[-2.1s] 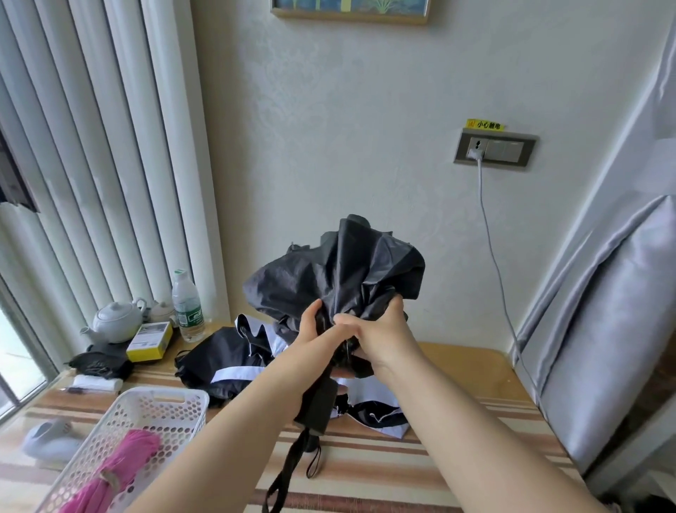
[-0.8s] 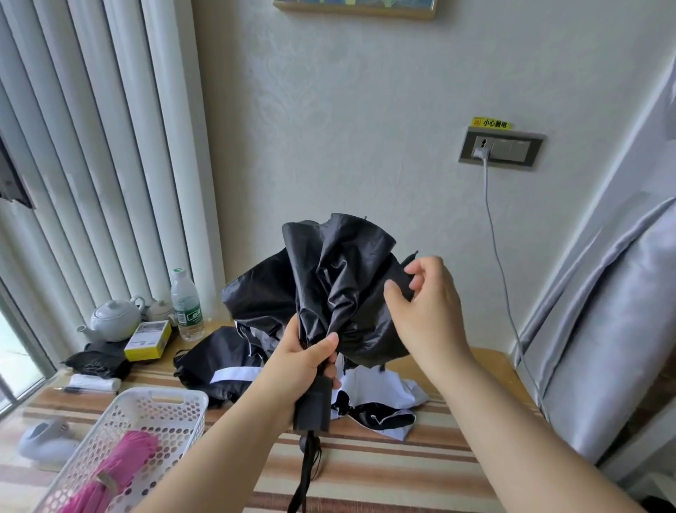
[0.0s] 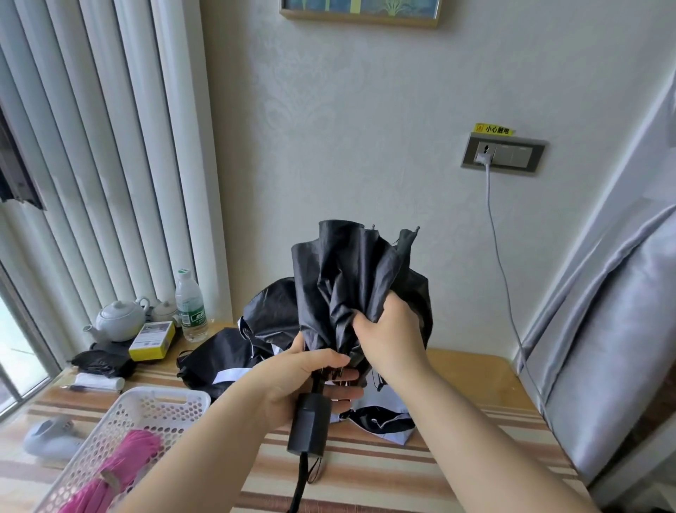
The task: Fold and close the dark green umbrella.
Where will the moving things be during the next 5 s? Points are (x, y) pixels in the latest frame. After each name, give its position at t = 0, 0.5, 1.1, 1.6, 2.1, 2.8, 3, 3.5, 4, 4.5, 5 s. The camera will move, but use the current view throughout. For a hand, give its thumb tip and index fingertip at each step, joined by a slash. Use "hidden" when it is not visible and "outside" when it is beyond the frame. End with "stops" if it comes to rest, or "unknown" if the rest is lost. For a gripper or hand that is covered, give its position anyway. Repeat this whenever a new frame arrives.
dark green folding umbrella with black lining: (336, 312) (337, 326) (324, 316) (312, 319) (306, 314) (309, 311) (310, 313) (309, 323) (307, 305) (304, 317) (303, 315)
left hand: (354, 366)/(347, 342) (342, 364)/(329, 366) (322, 345)/(304, 350) (334, 350)/(339, 360) (314, 330)/(317, 332) (341, 344)/(355, 354) (341, 346)/(356, 352) (346, 377)/(341, 373) (327, 364)/(315, 350) (335, 372)/(325, 370) (327, 368)/(317, 359)
right hand: (357, 308)/(358, 301) (374, 289)/(370, 290) (375, 313)/(394, 311) (329, 347)/(326, 347) (394, 336)/(400, 357) (341, 344)/(348, 339) (336, 350)/(338, 347) (311, 349)/(337, 316) (400, 274)/(407, 282) (346, 297)/(371, 288) (349, 300)/(370, 291)

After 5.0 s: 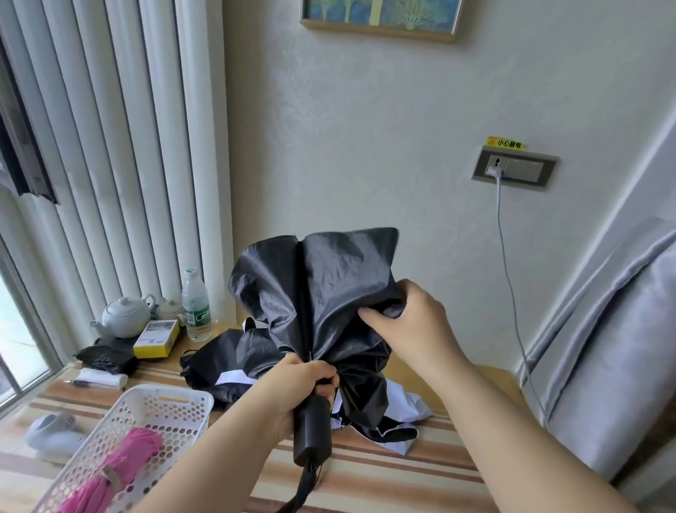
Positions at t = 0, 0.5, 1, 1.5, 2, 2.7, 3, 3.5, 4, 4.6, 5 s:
dark green folding umbrella with black lining: (315, 320) (310, 321) (319, 322) (318, 326) (331, 323) (341, 302) (340, 297) (331, 297) (313, 293) (291, 304) (295, 307)
left hand: (337, 374)/(327, 365) (320, 380)/(309, 364) (331, 386)/(317, 368) (333, 378)/(322, 364) (343, 382)/(331, 331) (370, 357)/(348, 357) (361, 351)/(356, 363) (346, 342)/(340, 360) (329, 327)/(331, 349) (302, 342)/(300, 354) (312, 355)/(303, 366)
right hand: (361, 307)/(382, 299) (387, 315)/(362, 287) (381, 281)/(383, 305) (456, 291)/(473, 275) (308, 325)/(337, 332) (346, 319)/(355, 306) (359, 297)/(355, 298) (347, 307)/(384, 267) (375, 289)/(396, 270) (452, 264)/(447, 265) (382, 285)/(409, 311)

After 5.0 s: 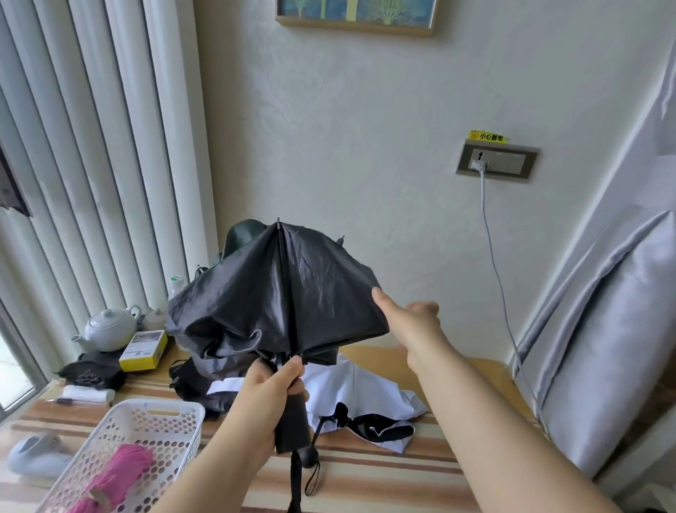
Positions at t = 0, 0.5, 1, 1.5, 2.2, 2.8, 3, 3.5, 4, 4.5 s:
dark green folding umbrella with black lining: (282, 312) (288, 322) (303, 321) (318, 304) (308, 315) (301, 307) (297, 306) (290, 315) (293, 320) (287, 321)
left hand: (301, 360)/(292, 373) (296, 361)/(295, 381) (329, 378)/(318, 386) (342, 361)/(346, 372) (334, 364)/(332, 369) (316, 349)/(321, 351) (317, 355)/(319, 359) (297, 332)/(315, 358) (301, 342)/(295, 372) (299, 344)/(288, 368)
right hand: (370, 286)/(399, 310) (394, 296)/(392, 308) (304, 321)/(330, 343) (328, 322)/(327, 325) (350, 301)/(357, 304) (380, 311)/(418, 254) (373, 296)/(373, 304) (380, 292)/(372, 298) (391, 298)/(391, 289) (395, 298)/(402, 300)

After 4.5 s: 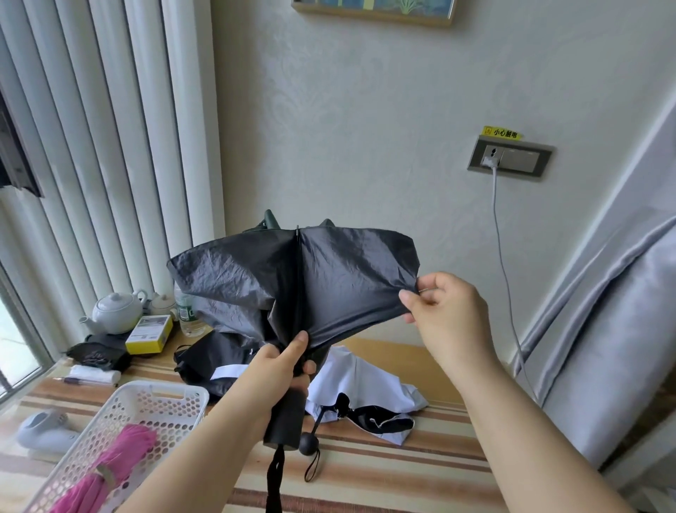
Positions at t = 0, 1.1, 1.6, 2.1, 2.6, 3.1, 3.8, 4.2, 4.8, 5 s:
dark green folding umbrella with black lining: (296, 309) (307, 309) (334, 294) (324, 306) (309, 301) (307, 302) (308, 308) (300, 291) (308, 303) (313, 305)
left hand: (307, 332)/(295, 355) (333, 365)/(340, 353) (347, 355)/(349, 359) (328, 338)/(332, 350) (304, 327)/(314, 350) (301, 330)/(306, 354) (295, 336)/(304, 361) (298, 317)/(314, 337) (304, 329)/(320, 347) (308, 332)/(323, 352)
right hand: (404, 291)/(411, 292) (292, 338)/(326, 331) (323, 334)/(330, 332) (397, 315)/(393, 313) (414, 283)/(406, 295) (390, 313)/(392, 320) (408, 324)/(407, 334) (387, 338)/(389, 339) (384, 285)/(407, 241) (380, 287)/(419, 249)

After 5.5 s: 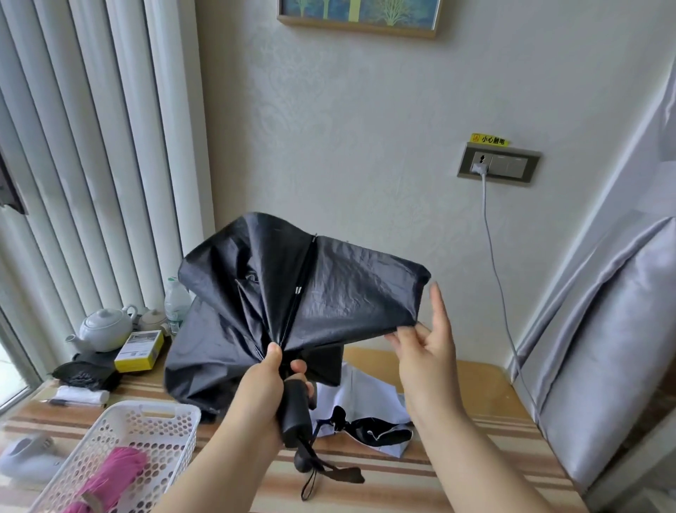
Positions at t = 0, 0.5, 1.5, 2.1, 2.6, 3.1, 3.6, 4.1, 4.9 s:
dark green folding umbrella with black lining: (283, 314) (284, 315) (287, 315) (322, 326) (330, 325) (317, 323) (290, 324) (272, 319) (262, 324)
left hand: (277, 339)/(296, 361) (280, 340)/(301, 359) (296, 344)/(310, 371) (326, 360)/(351, 385) (341, 374)/(340, 387) (329, 370)/(327, 389) (303, 359)/(293, 380) (287, 355)/(275, 377) (276, 367)/(268, 390)
right hand: (397, 323)/(432, 281) (389, 322)/(419, 277) (325, 323)/(351, 313) (327, 349)/(342, 328) (340, 349)/(345, 333) (382, 288)/(387, 306) (368, 312)/(390, 345) (405, 326)/(425, 325) (424, 294)/(419, 296)

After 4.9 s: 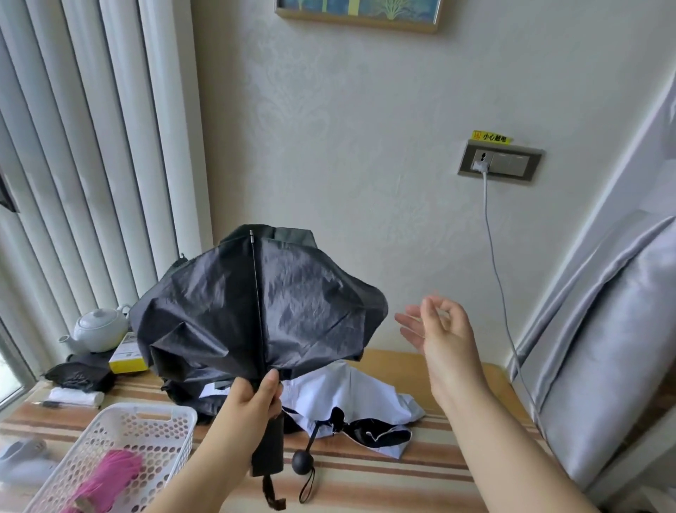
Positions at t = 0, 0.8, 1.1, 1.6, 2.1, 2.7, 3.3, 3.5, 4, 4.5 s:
dark green folding umbrella with black lining: (260, 326) (282, 328) (280, 327) (302, 332) (297, 332) (288, 328) (286, 329) (287, 322) (315, 330) (320, 337)
left hand: (274, 370)/(265, 394) (289, 376)/(280, 400) (291, 373)/(282, 399) (308, 368)/(306, 380) (308, 371)/(305, 394) (301, 373)/(298, 396) (301, 366)/(296, 387) (305, 368)/(296, 395) (334, 404)/(316, 402) (349, 411)/(338, 421)
right hand: (426, 296)/(420, 297) (438, 287)/(415, 293) (360, 314)/(353, 335) (397, 312)/(381, 336) (373, 278)/(370, 289) (394, 303)/(356, 305) (336, 336)/(320, 310) (330, 359)/(323, 377) (321, 352)/(324, 357) (334, 380)/(329, 356)

